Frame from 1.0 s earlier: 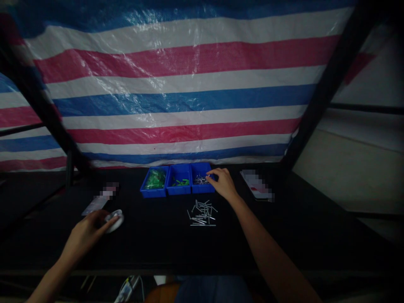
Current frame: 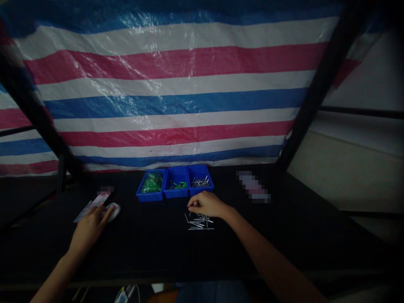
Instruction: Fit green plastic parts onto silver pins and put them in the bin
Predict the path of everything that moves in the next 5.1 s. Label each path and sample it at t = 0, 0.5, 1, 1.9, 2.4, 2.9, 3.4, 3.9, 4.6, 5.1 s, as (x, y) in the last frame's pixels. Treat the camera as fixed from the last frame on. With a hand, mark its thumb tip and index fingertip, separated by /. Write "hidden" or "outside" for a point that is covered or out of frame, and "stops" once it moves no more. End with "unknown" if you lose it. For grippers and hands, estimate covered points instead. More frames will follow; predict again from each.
silver pin: hidden hidden (185, 216) (200, 184) (197, 189) (195, 185) (193, 188) (195, 185) (196, 186) (200, 182)
right hand: (192, 211)/(189, 209) (187, 228)/(185, 216) (191, 219)/(186, 219) (203, 187)/(204, 178) (198, 193)/(200, 180) (200, 188)/(200, 183) (195, 194)/(195, 187) (196, 193)/(197, 185) (199, 189)/(199, 179) (201, 186)/(202, 180)

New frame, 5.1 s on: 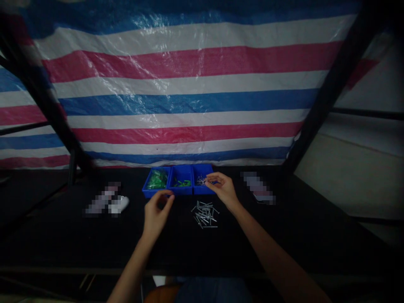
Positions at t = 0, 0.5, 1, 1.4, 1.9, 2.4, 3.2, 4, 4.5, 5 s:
left hand: (172, 198)/(170, 193) (110, 204)/(111, 199) (119, 200)/(116, 201) (118, 201)/(116, 199) (116, 206)/(115, 201) (114, 206)/(112, 204) (116, 213)/(112, 213) (125, 218)/(121, 210) (123, 210)/(124, 200) (168, 211)/(170, 205)
right hand: (206, 183)/(207, 178) (211, 180)/(210, 178) (210, 181)/(210, 180) (210, 182)/(210, 179) (211, 181)/(210, 179) (211, 181)/(211, 179) (211, 180)/(211, 180) (211, 180)/(210, 179) (201, 203)/(198, 201) (200, 204)/(198, 205)

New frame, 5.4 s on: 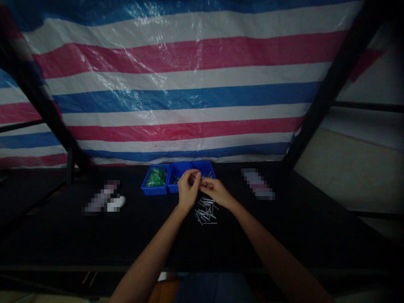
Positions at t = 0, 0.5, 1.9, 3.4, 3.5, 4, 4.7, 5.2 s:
silver pin: (200, 181) (206, 180) (202, 179) (201, 180) (201, 181) (211, 175) stops
left hand: (199, 175)/(199, 174) (208, 186)/(209, 187) (201, 180)/(201, 180) (202, 183)/(200, 179) (202, 184)/(200, 179) (154, 192)/(151, 188) (123, 203)/(121, 196) (181, 207)/(182, 202)
right hand: (199, 187)/(198, 190) (207, 178)/(205, 180) (205, 181)/(204, 180) (202, 184)/(202, 180) (202, 184)/(202, 181) (212, 176)/(211, 174) stops

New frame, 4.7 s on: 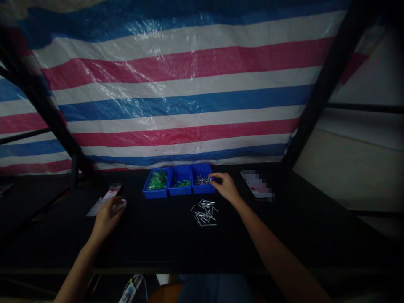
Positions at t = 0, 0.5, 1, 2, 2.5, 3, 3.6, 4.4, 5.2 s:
silver pin: (193, 208) (193, 208) (197, 195) (206, 180) (204, 180) stops
left hand: (125, 207)/(124, 200) (181, 209)/(182, 204) (194, 194)/(197, 194) (203, 182)/(206, 181) (202, 182)/(202, 179) (204, 183)/(202, 180) (201, 180)/(201, 181) (208, 187)/(204, 179) (202, 181)/(200, 181)
right hand: (212, 181)/(209, 177) (213, 180)/(209, 178) (207, 182)/(206, 180) (204, 187)/(203, 188) (201, 188)/(202, 188) (201, 189)/(201, 188) (201, 190)/(202, 189) (206, 182)/(206, 179) (204, 184)/(204, 184)

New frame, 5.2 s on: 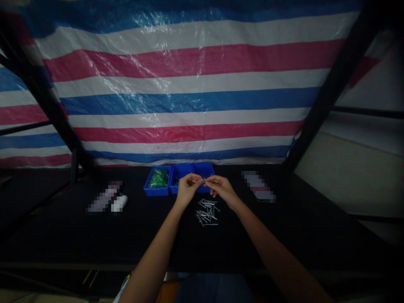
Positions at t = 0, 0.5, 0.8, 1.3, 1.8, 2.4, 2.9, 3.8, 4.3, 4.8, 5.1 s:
silver pin: hidden hidden hidden (201, 199) (200, 194) (207, 181) (206, 181) (204, 181) (208, 179) (207, 179) (210, 178)
left hand: (204, 180)/(202, 179) (199, 178)/(196, 176) (199, 177)/(196, 176) (199, 177)/(196, 176) (200, 178)/(197, 176) (211, 186)/(211, 186) (208, 184)/(207, 183) (204, 180)/(204, 177) (208, 182)/(207, 181) (210, 186)/(207, 184) (202, 180)/(202, 179)
right hand: (207, 183)/(205, 183) (202, 203)/(198, 200) (203, 204)/(201, 203) (202, 203)/(201, 202) (198, 199)/(200, 198) (208, 180)/(209, 181) (209, 179)/(208, 181) (204, 185)/(204, 189) (209, 179)/(208, 180) (208, 181)/(207, 181) (212, 178)/(212, 179)

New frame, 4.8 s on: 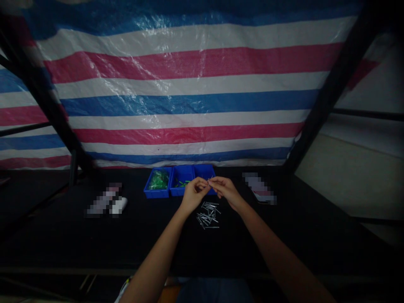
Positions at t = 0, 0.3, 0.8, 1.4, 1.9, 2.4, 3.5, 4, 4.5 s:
silver pin: hidden hidden hidden (203, 204) (206, 181) stops
left hand: (212, 188)/(209, 186) (204, 182)/(203, 180) (195, 177)/(194, 176) (193, 176)/(192, 175) (205, 183)/(205, 183) (208, 186)/(207, 187) (206, 185)/(208, 184) (204, 184)/(205, 180) (206, 183)/(206, 180)
right hand: (209, 182)/(208, 183) (213, 180)/(213, 181) (206, 196)/(203, 195) (204, 204)/(203, 205) (208, 183)/(207, 184) (209, 182)/(208, 184) (209, 181)/(206, 182) (206, 186)/(207, 185) (206, 187)/(207, 182)

